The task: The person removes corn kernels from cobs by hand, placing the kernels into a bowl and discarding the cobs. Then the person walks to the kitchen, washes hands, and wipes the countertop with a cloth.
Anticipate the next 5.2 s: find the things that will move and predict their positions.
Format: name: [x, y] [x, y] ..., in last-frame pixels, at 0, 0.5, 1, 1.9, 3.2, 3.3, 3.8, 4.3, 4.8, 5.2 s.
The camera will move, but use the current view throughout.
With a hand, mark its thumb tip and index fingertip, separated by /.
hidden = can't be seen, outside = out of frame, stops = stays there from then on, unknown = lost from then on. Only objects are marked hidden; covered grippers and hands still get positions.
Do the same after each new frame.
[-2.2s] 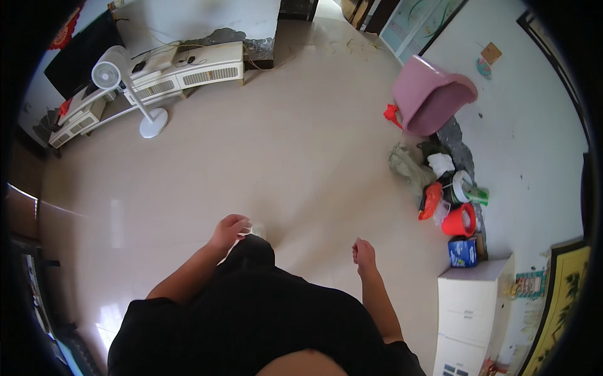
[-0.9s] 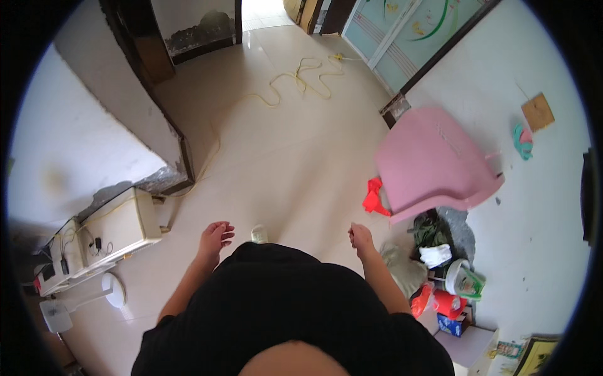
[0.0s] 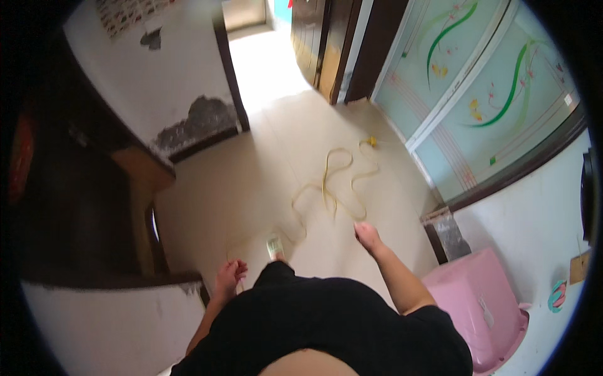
left hand: [235, 261]/[241, 261] [257, 106]/[261, 109] [257, 56]/[260, 60] [252, 29]/[252, 32] [226, 8]/[227, 9] [225, 9]/[226, 10] outside outside outside outside
right hand: [356, 225]/[358, 235] [356, 161]/[353, 166] [302, 48]/[303, 52] [296, 24]/[296, 25] [250, 1]/[251, 2] [250, 1]/[251, 3] outside outside outside outside

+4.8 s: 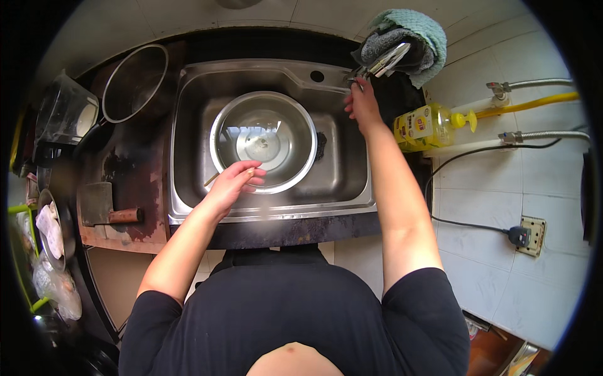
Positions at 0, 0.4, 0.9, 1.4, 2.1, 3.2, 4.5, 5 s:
steel basin: [263, 142] [263, 142] [263, 142] [262, 144] [258, 121] [268, 141] [255, 142] [255, 142]
light teal cloth: [419, 36] [419, 36] [419, 36] [419, 36] [419, 36] [418, 34] [295, 143] [305, 134]
left hand: [251, 170]/[258, 164] [269, 152]/[268, 148] [254, 162]/[257, 147] [214, 145]/[210, 146] [228, 141]/[232, 140] [223, 147]/[218, 145] [260, 172]/[248, 170] [310, 111]/[311, 107]
right hand: [355, 88]/[357, 83] [296, 114]/[291, 114] [275, 160]/[273, 154] [308, 140]/[314, 136] [302, 132]/[297, 113] [424, 63]/[454, 51] [312, 123]/[309, 119] [311, 124]/[306, 115]

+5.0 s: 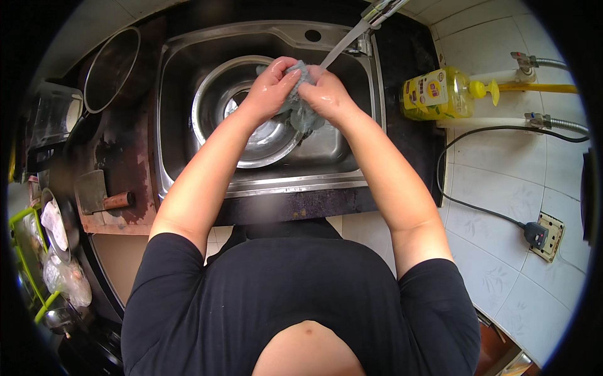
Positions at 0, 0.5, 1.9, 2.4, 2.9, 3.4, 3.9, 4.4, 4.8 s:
light teal cloth: [297, 99] [316, 87] [307, 112] [283, 119] [269, 147] [247, 127] [209, 158] [153, 308] [162, 360]
left hand: [299, 72]/[302, 69] [331, 77]/[320, 57] [316, 94]/[321, 84] [281, 123]/[286, 109] [260, 153]/[260, 145] [249, 149]/[248, 140] [205, 191]/[207, 174] [157, 331]/[149, 315] outside/[172, 369]
right hand: [303, 87]/[298, 77] [334, 76]/[330, 73] [284, 135]/[278, 124] [271, 142]/[272, 137] [265, 164]/[268, 155] [250, 129]/[250, 121] [220, 184]/[215, 162] [142, 303]/[140, 295] [124, 341]/[127, 341]

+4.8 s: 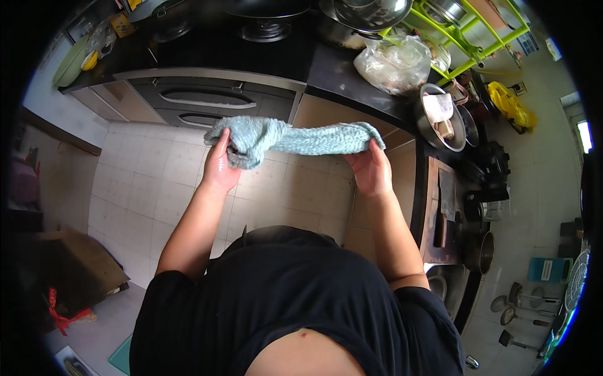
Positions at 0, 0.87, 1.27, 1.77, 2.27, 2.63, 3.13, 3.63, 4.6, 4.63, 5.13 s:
light teal cloth: [287, 139] [318, 68] [326, 68] [314, 56] [301, 67] [214, 52] [172, 53] [129, 55] [124, 58] [123, 58] [122, 51]
clear plastic bag: [102, 38] [102, 38] [102, 38] [102, 38] [102, 38] [102, 38] [102, 38] [102, 38] [102, 38] [102, 38] [112, 27]
left hand: [231, 130]/[246, 126] [313, 80]/[314, 64] [275, 70]/[277, 70] [254, 87]/[255, 92] [205, 101]/[209, 102] [147, 135]/[151, 137] [115, 140]/[120, 141] [87, 106]/[92, 108] [82, 67]/[86, 64] [83, 62]/[87, 59] [106, 28]/[109, 25]
right hand: [381, 142]/[366, 132] [324, 64]/[318, 69] [320, 79]/[316, 66] [298, 36]/[302, 31] [282, 73]/[293, 60] [196, 56]/[209, 43] [159, 73]/[165, 57] [116, 63]/[125, 49] [118, 70]/[120, 61] [117, 70]/[119, 61] [116, 57]/[121, 48]

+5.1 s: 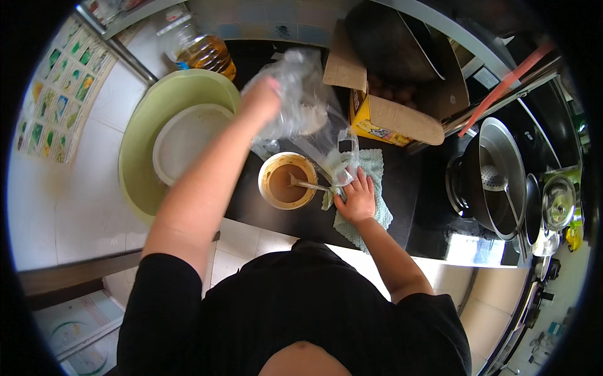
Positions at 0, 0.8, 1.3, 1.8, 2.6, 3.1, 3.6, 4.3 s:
light teal cloth: [362, 193] [352, 176] [327, 128] [414, 196] [284, 163] [342, 210] [429, 236] [432, 127]
clear plastic bag: [297, 102] [258, 40] stops
yellow sauce bowl with spoon: [287, 181] [287, 181] [287, 181] [290, 186] [200, 260] [209, 255] [254, 232] [323, 204]
left hand: [272, 94]/[274, 86] [229, 101]/[238, 78] [264, 219]/[271, 218] [273, 209]/[279, 194] [193, 280]/[204, 269] [196, 267]/[212, 255] [230, 245]/[248, 237] [293, 226]/[300, 214]
right hand: [338, 196]/[343, 175] [333, 178]/[333, 156] [309, 121]/[311, 105] [402, 196]/[412, 182] [256, 157]/[265, 137] [335, 227]/[341, 207] [416, 229]/[432, 223] [413, 119]/[420, 109]

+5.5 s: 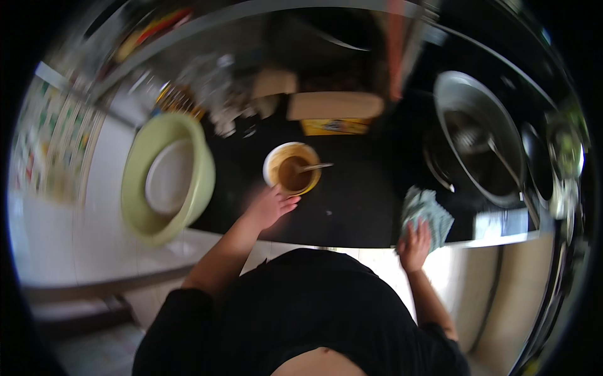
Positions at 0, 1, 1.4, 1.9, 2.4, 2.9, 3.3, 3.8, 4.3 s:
light teal cloth: [425, 217] [252, 215] [203, 226] [172, 223] [258, 262] [360, 227] [413, 213] [473, 211] [509, 209]
light green plastic basin: [168, 178] [177, 173] [183, 165] stops
left hand: [277, 184]/[288, 186] [182, 222]/[186, 215] [193, 287]/[200, 281] [185, 309]/[190, 303] [204, 267]/[218, 263] [341, 220]/[349, 206] [404, 244]/[415, 220] unknown
right hand: [405, 240]/[411, 222] [271, 237]/[250, 237] [206, 235]/[193, 229] [168, 229]/[168, 220] [257, 266]/[255, 250] [418, 314]/[426, 298] [447, 334]/[449, 326] [480, 317]/[479, 311] [501, 325]/[500, 321]

